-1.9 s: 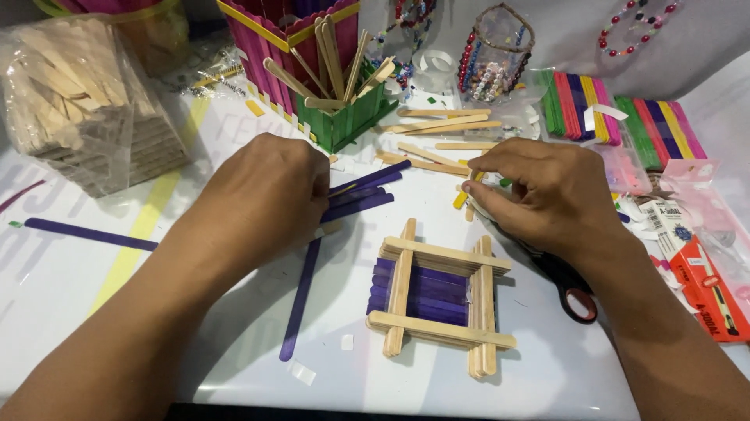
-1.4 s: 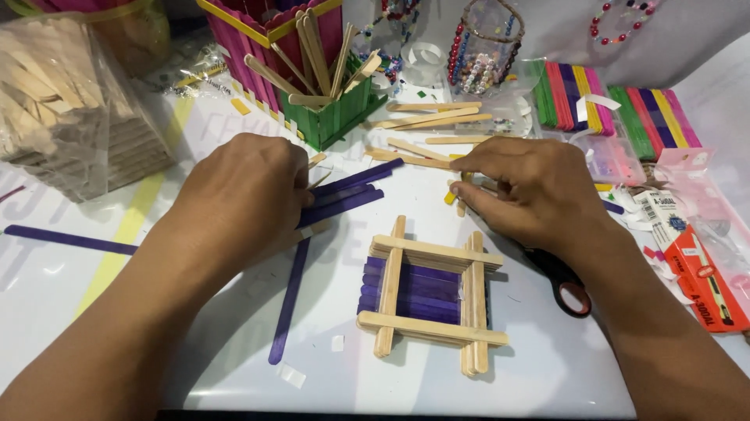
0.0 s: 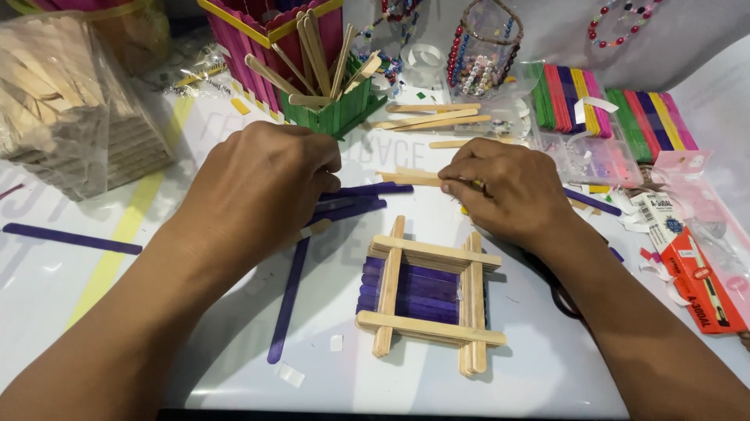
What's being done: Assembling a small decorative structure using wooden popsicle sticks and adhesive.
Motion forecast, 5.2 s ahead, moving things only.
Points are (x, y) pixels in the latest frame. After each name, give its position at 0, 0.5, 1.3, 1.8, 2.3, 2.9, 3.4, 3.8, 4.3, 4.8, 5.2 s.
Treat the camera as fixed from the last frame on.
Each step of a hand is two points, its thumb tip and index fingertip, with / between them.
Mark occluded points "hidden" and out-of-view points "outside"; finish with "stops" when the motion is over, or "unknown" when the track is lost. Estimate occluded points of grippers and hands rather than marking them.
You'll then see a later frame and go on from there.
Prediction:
popsicle stick box with purple base: (428, 292) (428, 292) (428, 292) (445, 307) (450, 288) (423, 274) (411, 264) (409, 263) (402, 268) stops
plain wooden popsicle stick: (422, 178) (423, 159) (431, 170) (438, 244) (443, 220) (417, 220) (407, 216) (405, 214) (402, 217) stops
left hand: (316, 173)/(296, 192) (302, 179)/(291, 200) (368, 197)/(386, 204) (358, 288)/(352, 259) (389, 389)/(308, 313) (345, 256)/(334, 252) (336, 224)/(301, 251) (349, 219)/(315, 243) (332, 238)/(338, 239) (326, 225)/(309, 245) (346, 228)/(322, 244)
right hand: (449, 182)/(443, 178) (452, 171)/(451, 168) (479, 151)/(481, 139) (469, 186)/(451, 176) (501, 172)/(490, 159) (476, 196)/(473, 180) (456, 221)/(448, 201) (449, 222)/(439, 199) (449, 225)/(444, 215) (446, 233)/(438, 220) (462, 238)/(450, 224)

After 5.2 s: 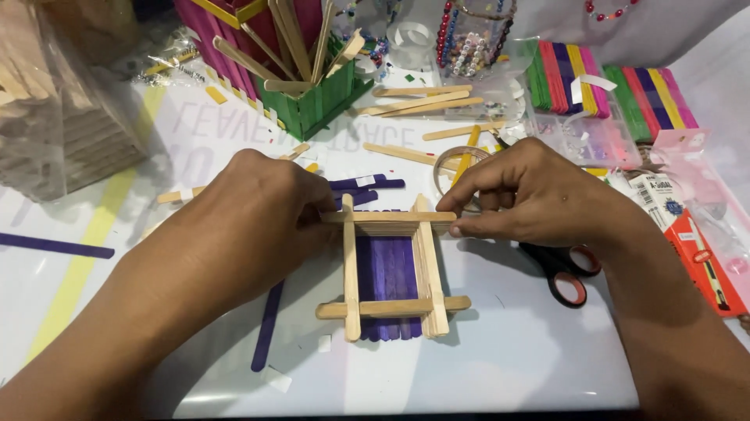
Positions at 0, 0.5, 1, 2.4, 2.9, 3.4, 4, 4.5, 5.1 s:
popsicle stick box with purple base: (389, 269) (389, 269) (389, 269) (391, 286) (399, 282) (401, 279) (399, 281) (396, 282) (403, 281)
plain wooden popsicle stick: (389, 216) (388, 218) (386, 224) (379, 233) (403, 228) (399, 227) (391, 231) (422, 235) (422, 235)
plain wooden popsicle stick: (423, 102) (423, 102) (423, 102) (423, 102) (423, 102) (423, 102) (423, 102) (423, 102) (402, 115)
left hand: (329, 226)/(304, 244) (322, 224)/(288, 248) (322, 220)/(292, 249) (344, 228)/(306, 253) (333, 234)/(302, 254) (321, 232)/(297, 250) (321, 242)/(303, 241) (351, 223)/(334, 235) (370, 212)/(367, 221)
right hand: (454, 232)/(441, 217) (442, 236)/(428, 223) (435, 236)/(431, 231) (417, 234)/(414, 234) (456, 241)/(458, 239) (450, 244)/(451, 242) (446, 247)/(459, 256) (471, 120)/(462, 111) (428, 109)/(434, 118)

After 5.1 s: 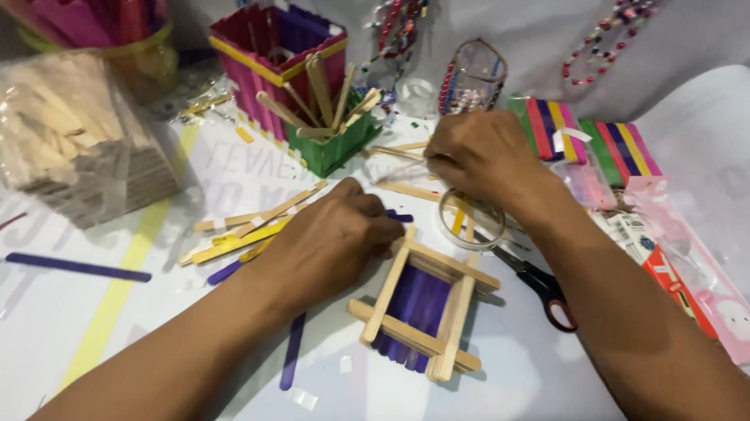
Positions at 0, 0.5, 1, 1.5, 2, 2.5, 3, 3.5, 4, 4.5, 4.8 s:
popsicle stick box with purple base: (422, 303) (421, 304) (421, 304) (420, 300) (418, 276) stops
plain wooden popsicle stick: (412, 157) (443, 180) (450, 176) (458, 171) (436, 261) (441, 285) (437, 301) (445, 302) (430, 308) (442, 305) (442, 303)
left hand: (389, 241)/(387, 249) (372, 212)/(382, 201) (412, 258)/(366, 257) (343, 325)/(369, 272) (369, 306)/(337, 308) (340, 306)/(360, 258) (367, 312)/(327, 333) (382, 316)/(381, 338) (380, 319)/(325, 343) (384, 329)/(338, 351) (390, 325)/(329, 343)
right hand: (436, 152)/(440, 160) (456, 213)/(464, 205) (479, 211)/(469, 192) (489, 208)/(485, 187) (483, 276)/(480, 268) (490, 295)/(486, 292) (500, 304)/(498, 307) (500, 299)/(505, 307) (488, 299)/(489, 313) (497, 311)/(509, 304) (498, 305)/(518, 309)

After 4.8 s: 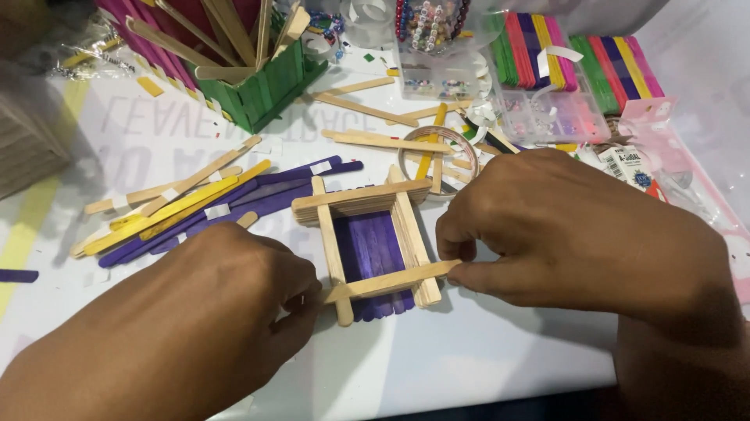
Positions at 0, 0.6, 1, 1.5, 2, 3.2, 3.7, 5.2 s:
plain wooden popsicle stick: (390, 281) (380, 284) (382, 284) (389, 285) (376, 287) (380, 286) (369, 289) (388, 279)
left hand: (331, 309)/(247, 343) (309, 313)/(258, 339) (322, 312)/(256, 338) (327, 303)/(256, 333) (325, 271)/(311, 262) (307, 294)/(295, 267) (310, 297)/(284, 314) (322, 302)/(293, 312)
right hand: (462, 274)/(487, 277) (442, 280)/(466, 285) (482, 270)/(485, 283) (457, 284)/(482, 288) (420, 274)/(439, 272) (411, 243)/(409, 235) (357, 300)/(386, 296) (463, 277)/(488, 271)

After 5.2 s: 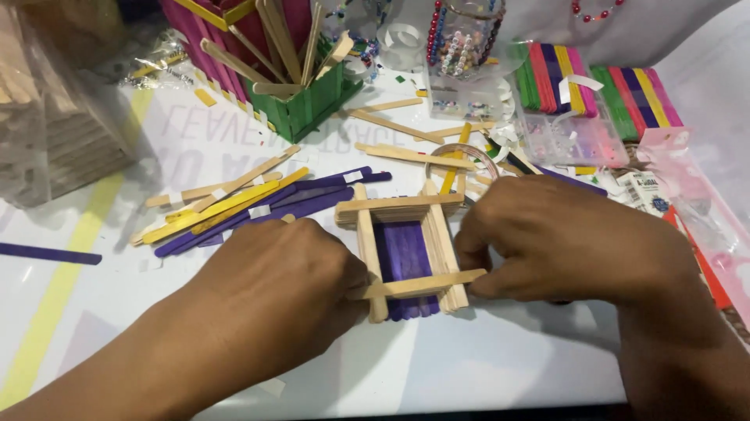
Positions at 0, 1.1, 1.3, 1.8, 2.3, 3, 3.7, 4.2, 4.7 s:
popsicle stick box with purple base: (407, 251) (429, 92) (449, 74) (416, 109) (429, 151) (408, 169) (405, 172) (420, 181) (436, 249)
left hand: (356, 301)/(329, 309) (338, 153)/(337, 158) (344, 190)/(329, 93) (401, 232)/(385, 179) (399, 240)/(380, 145) (382, 208)/(373, 127) (381, 228)/(369, 174) (386, 243)/(373, 141) (353, 326)/(400, 149)
right hand: (488, 286)/(511, 282) (474, 187)/(450, 129) (476, 178)/(475, 112) (464, 190)/(454, 117) (493, 199)/(466, 105) (482, 198)/(456, 127) (486, 202)/(469, 104) (491, 215)/(500, 134) (484, 262)/(461, 188)

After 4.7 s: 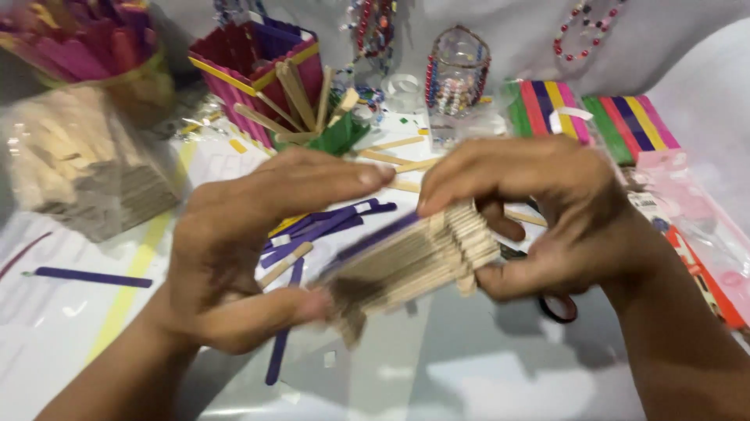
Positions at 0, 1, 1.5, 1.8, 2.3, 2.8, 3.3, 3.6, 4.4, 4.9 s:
popsicle stick box with purple base: (404, 263) (365, 378) (373, 351) (432, 195) (400, 209) (386, 204) (344, 162) (346, 155) (364, 143) (387, 179)
left hand: (329, 315)/(366, 188) (346, 411)/(412, 387) (352, 397)/(413, 235) (368, 353)/(342, 153) (350, 248)/(346, 187) (354, 238)/(340, 180) (310, 224)/(323, 179) (306, 235)/(320, 178) (330, 220)/(333, 174) (330, 220)/(323, 163)
right hand: (454, 275)/(428, 214) (405, 403)/(367, 347) (435, 358)/(384, 297) (467, 215)/(477, 142) (454, 186)/(452, 159) (469, 245)/(444, 143) (368, 253)/(396, 231) (366, 260)/(400, 246) (356, 254)/(376, 248) (498, 252)/(523, 23)

